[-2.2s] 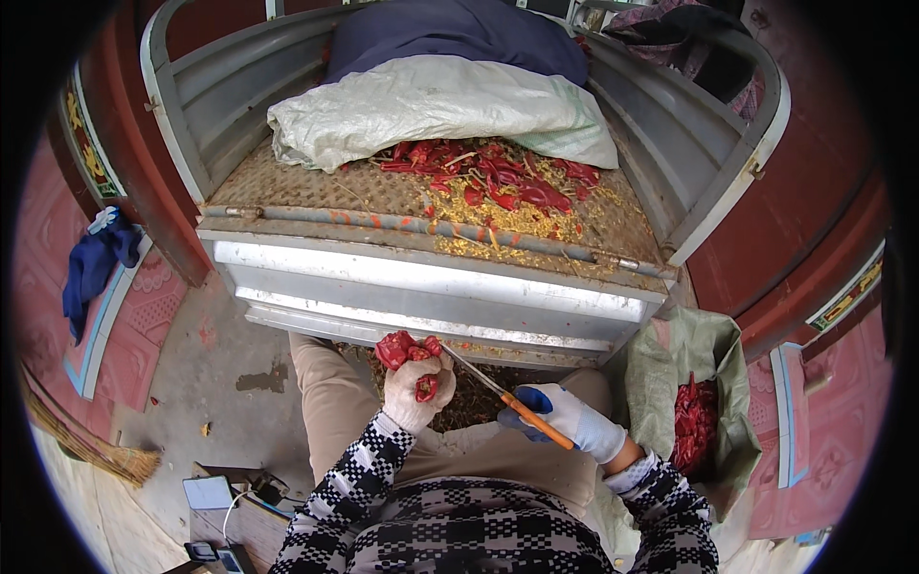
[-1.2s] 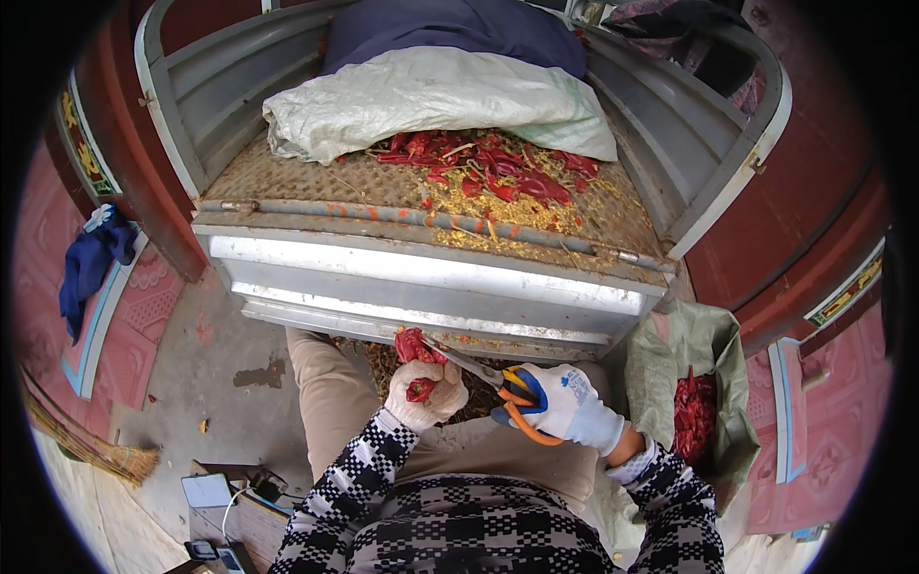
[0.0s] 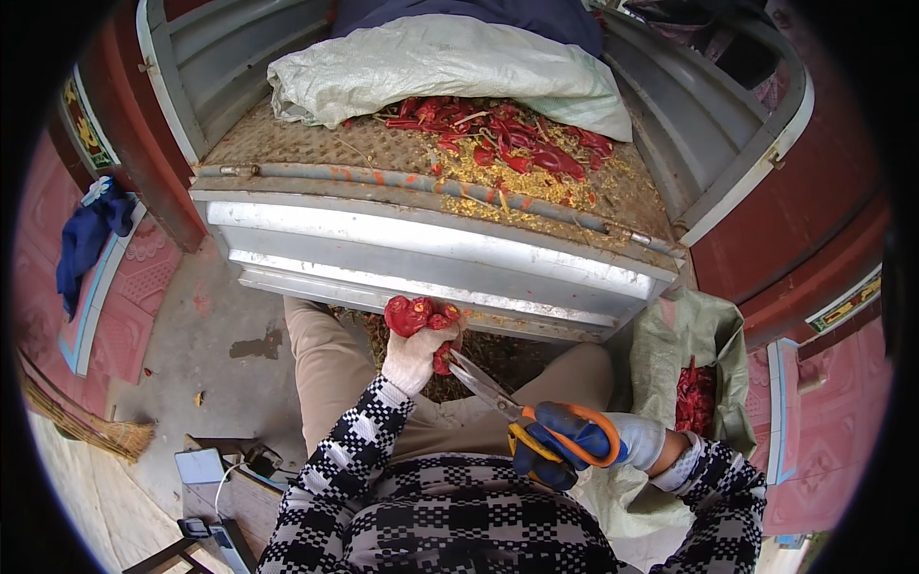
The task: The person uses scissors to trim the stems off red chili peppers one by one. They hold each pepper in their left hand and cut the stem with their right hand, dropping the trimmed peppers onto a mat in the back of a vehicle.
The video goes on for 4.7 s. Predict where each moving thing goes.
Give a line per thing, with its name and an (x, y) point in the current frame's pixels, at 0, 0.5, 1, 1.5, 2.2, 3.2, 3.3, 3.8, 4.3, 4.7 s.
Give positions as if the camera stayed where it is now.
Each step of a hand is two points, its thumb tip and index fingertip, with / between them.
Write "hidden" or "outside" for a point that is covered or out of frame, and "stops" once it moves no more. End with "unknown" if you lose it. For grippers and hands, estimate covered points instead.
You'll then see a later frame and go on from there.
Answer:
orange-handled scissors: (523, 418) (512, 416) (484, 405) (511, 364) (502, 366) (645, 209) stops
bunch of red chili peppers: (424, 323) (425, 319) (417, 305) (413, 323) (416, 315) (429, 310) (436, 313) (463, 303) (632, 341) hidden
left hand: (446, 328)/(447, 314) (446, 329)/(454, 327) (445, 301)/(455, 304) (438, 314)/(444, 319) (439, 312)/(444, 316) (452, 311)/(462, 313) (455, 313)/(465, 313) (451, 305)/(474, 292) (589, 346)/(600, 321) (563, 341)/(580, 341)
right hand: (563, 439)/(517, 462) (529, 420)/(507, 463) (475, 430)/(485, 420) (502, 393)/(514, 378) (501, 400)/(525, 359) (646, 212)/(663, 217) (643, 208)/(661, 211) (442, 338)/(491, 274) (635, 329)/(651, 299) (704, 332)/(722, 301)

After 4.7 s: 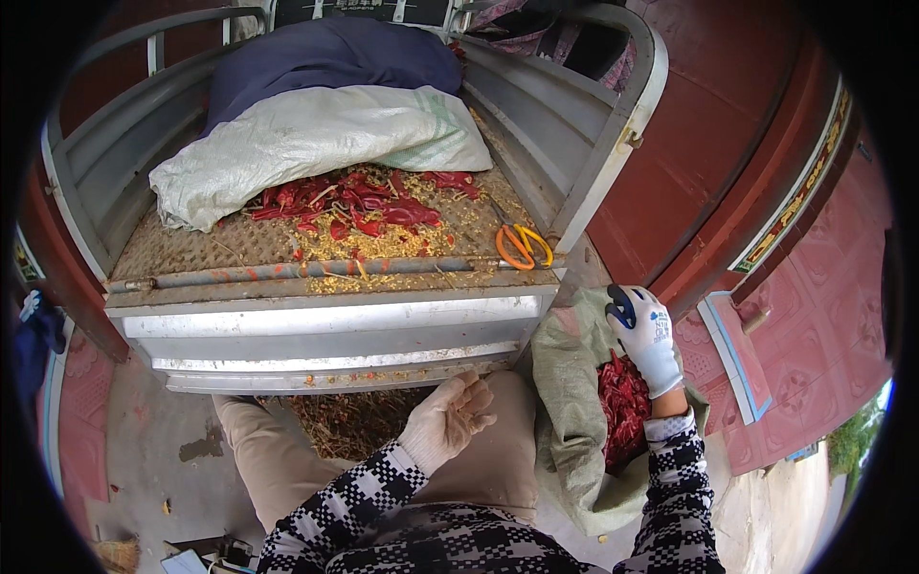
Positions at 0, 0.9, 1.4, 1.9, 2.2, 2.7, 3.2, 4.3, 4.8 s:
small red chili pepper with long stem: hidden (489, 214) (408, 343) (387, 367) (382, 378) (391, 378) (375, 378) hidden hidden
left hand: (457, 382)/(474, 377) (398, 404)/(402, 391) (397, 362)/(402, 348) (387, 381)/(384, 369) (386, 392)/(384, 382) (384, 392)/(383, 380) (380, 382)/(385, 373) (357, 376)/(413, 387) (397, 400)/(406, 396)
right hand: (604, 329)/(617, 293) (491, 204)/(480, 199) (424, 331)/(410, 318) (406, 384)/(395, 342) (397, 387)/(384, 362) (406, 345)/(392, 355) (391, 360)/(383, 356) (426, 390)/(421, 359) (505, 258)/(511, 222)

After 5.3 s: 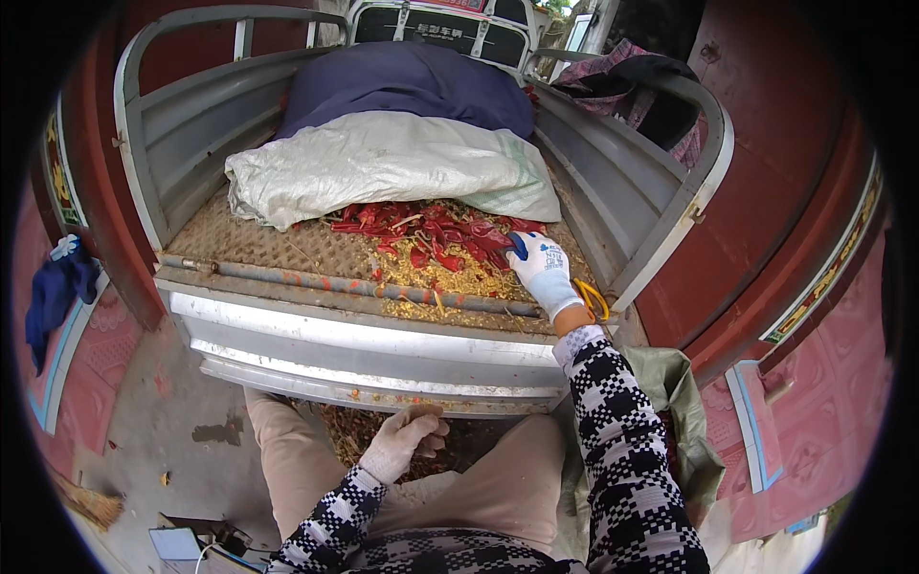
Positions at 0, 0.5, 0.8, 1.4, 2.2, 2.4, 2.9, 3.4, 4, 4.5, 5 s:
plump dark red chili pepper: hidden (400, 382) (395, 388) (416, 411) (427, 408) (437, 427) (408, 410) (394, 397) (396, 406) (403, 417) (404, 417)
tapered red chili pepper: hidden hidden hidden hidden hidden hidden hidden (467, 347) (417, 406) (420, 415) (426, 416)
left hand: (430, 421)/(437, 414) (410, 393)/(424, 384) (393, 397)/(403, 382) (431, 423)/(433, 414) (432, 424)/(440, 418) (440, 435)/(448, 432) (423, 425)/(423, 410) (405, 410)/(408, 396) (420, 425)/(426, 407) (433, 435)/(432, 427) (430, 434)/(429, 430)
right hand: (505, 259)/(512, 239) (436, 424)/(431, 400) (428, 420)/(428, 393) (422, 401)/(420, 391) (443, 373)/(439, 380) (454, 354)/(459, 347) (474, 273)/(484, 257) (498, 346)/(500, 336) (434, 406)/(426, 381) (433, 416)/(424, 399) (435, 395)/(423, 401)

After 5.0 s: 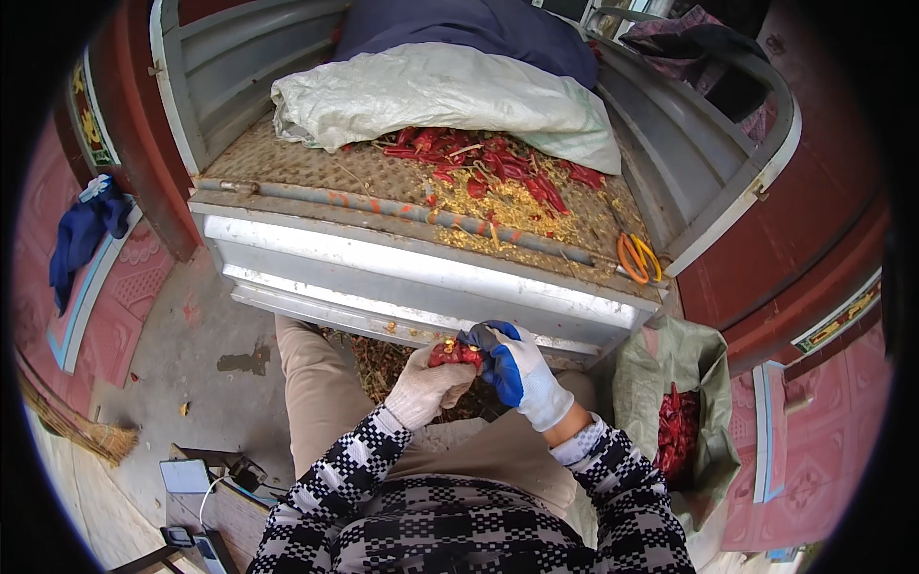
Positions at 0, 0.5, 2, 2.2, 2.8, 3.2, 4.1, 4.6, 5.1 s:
plump dark red chili pepper: (445, 353) (436, 352) (424, 336) (428, 340) (440, 341) (426, 339) (418, 343) stops
tapered red chili pepper: (468, 354) (458, 352) (443, 332) (446, 335) (458, 338) (448, 336) (435, 341) stops
slender red chili pepper: hidden hidden (465, 340) (463, 344) (475, 343) (471, 347) (454, 355) stops
left hand: (469, 374)/(469, 370) (466, 366)/(465, 355) (467, 357)/(463, 336) (470, 366)/(464, 341) (473, 362)/(473, 342) (461, 360)/(451, 360) (446, 368)/(431, 380) (452, 372)/(449, 369) (452, 371)/(447, 366)
right hand: (481, 333)/(467, 338) (529, 299)/(528, 293) (486, 352)/(489, 321) (481, 352)/(471, 325) (488, 325)/(480, 324) (484, 317)/(482, 336) (501, 344)/(496, 328) (467, 373)/(465, 341) (467, 372)/(464, 350)

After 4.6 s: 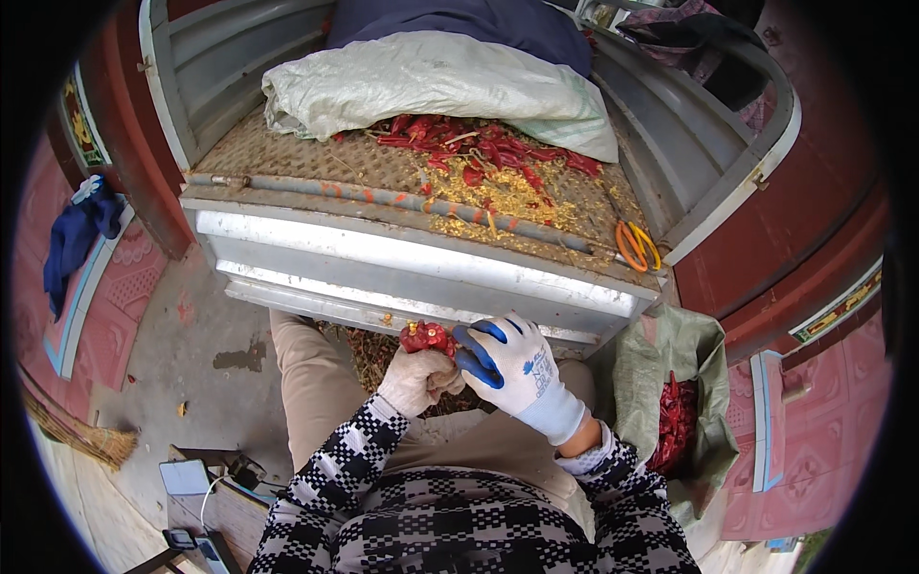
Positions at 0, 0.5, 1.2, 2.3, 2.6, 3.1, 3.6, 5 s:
plump dark red chili pepper: (414, 337) (411, 340) (420, 347) (592, 355) hidden hidden hidden hidden
tapered red chili pepper: (432, 336) (431, 337) (440, 347) (597, 361) hidden hidden hidden hidden
slender red chili pepper: (451, 346) (451, 345) (461, 357) (567, 371) hidden hidden hidden hidden
small orange-red chili pepper: hidden hidden hidden hidden hidden hidden (517, 276) (454, 351)
left hand: (450, 364)/(447, 362) (450, 363)/(445, 358) (458, 369)/(449, 367) (509, 403)/(511, 338) (506, 394)/(506, 351) (462, 367)/(464, 348) (458, 355)/(445, 316) (460, 365)/(465, 372)
right hand: (466, 365)/(463, 332) (466, 364)/(462, 341) (471, 364)/(474, 346) (579, 364)/(603, 331) (687, 383)/(712, 364) (533, 187)/(554, 177) (529, 288)/(529, 264) (468, 332)/(450, 334)

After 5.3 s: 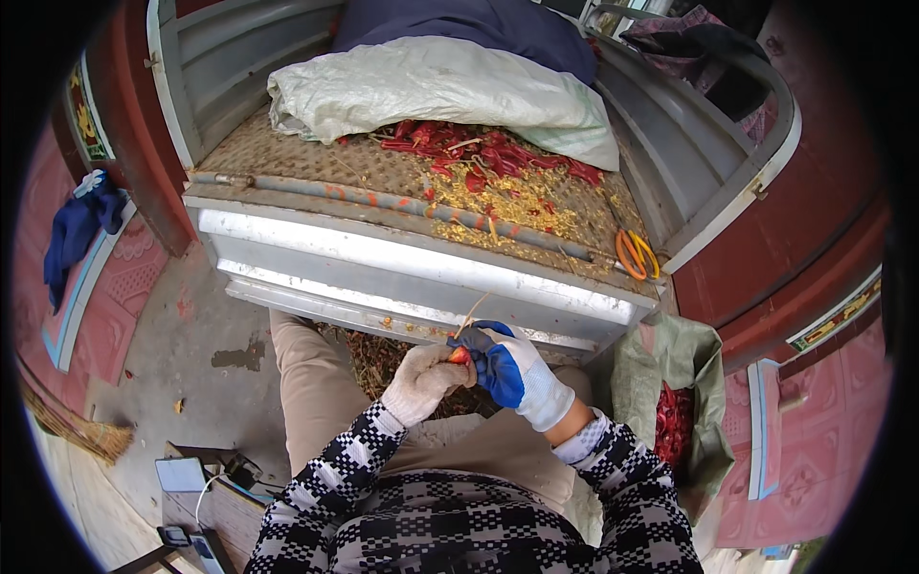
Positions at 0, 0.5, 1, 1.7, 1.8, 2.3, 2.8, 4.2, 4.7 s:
small orange-red chili pepper: (458, 354) (445, 346) (420, 331) (443, 334) (436, 334) (440, 343) (444, 351) (440, 347) (434, 339)
small red chili pepper: hidden hidden hidden (457, 336) (455, 336) (454, 346) (462, 359) (460, 357) (454, 349)
left hand: (459, 376)/(464, 380) (450, 360)/(461, 359) (434, 347)/(442, 339) (458, 353)/(470, 325) (456, 351)/(466, 329) (452, 360)/(465, 345) (456, 370)/(465, 364) (452, 366)/(463, 350) (442, 359)/(453, 344)
right hand: (468, 344)/(454, 340) (512, 294)/(519, 283) (490, 196)/(500, 183) (482, 348)/(469, 314) (481, 350)/(475, 311) (478, 370)/(462, 341) (479, 361)/(467, 341) (621, 267)/(633, 248) (641, 284)/(651, 273)

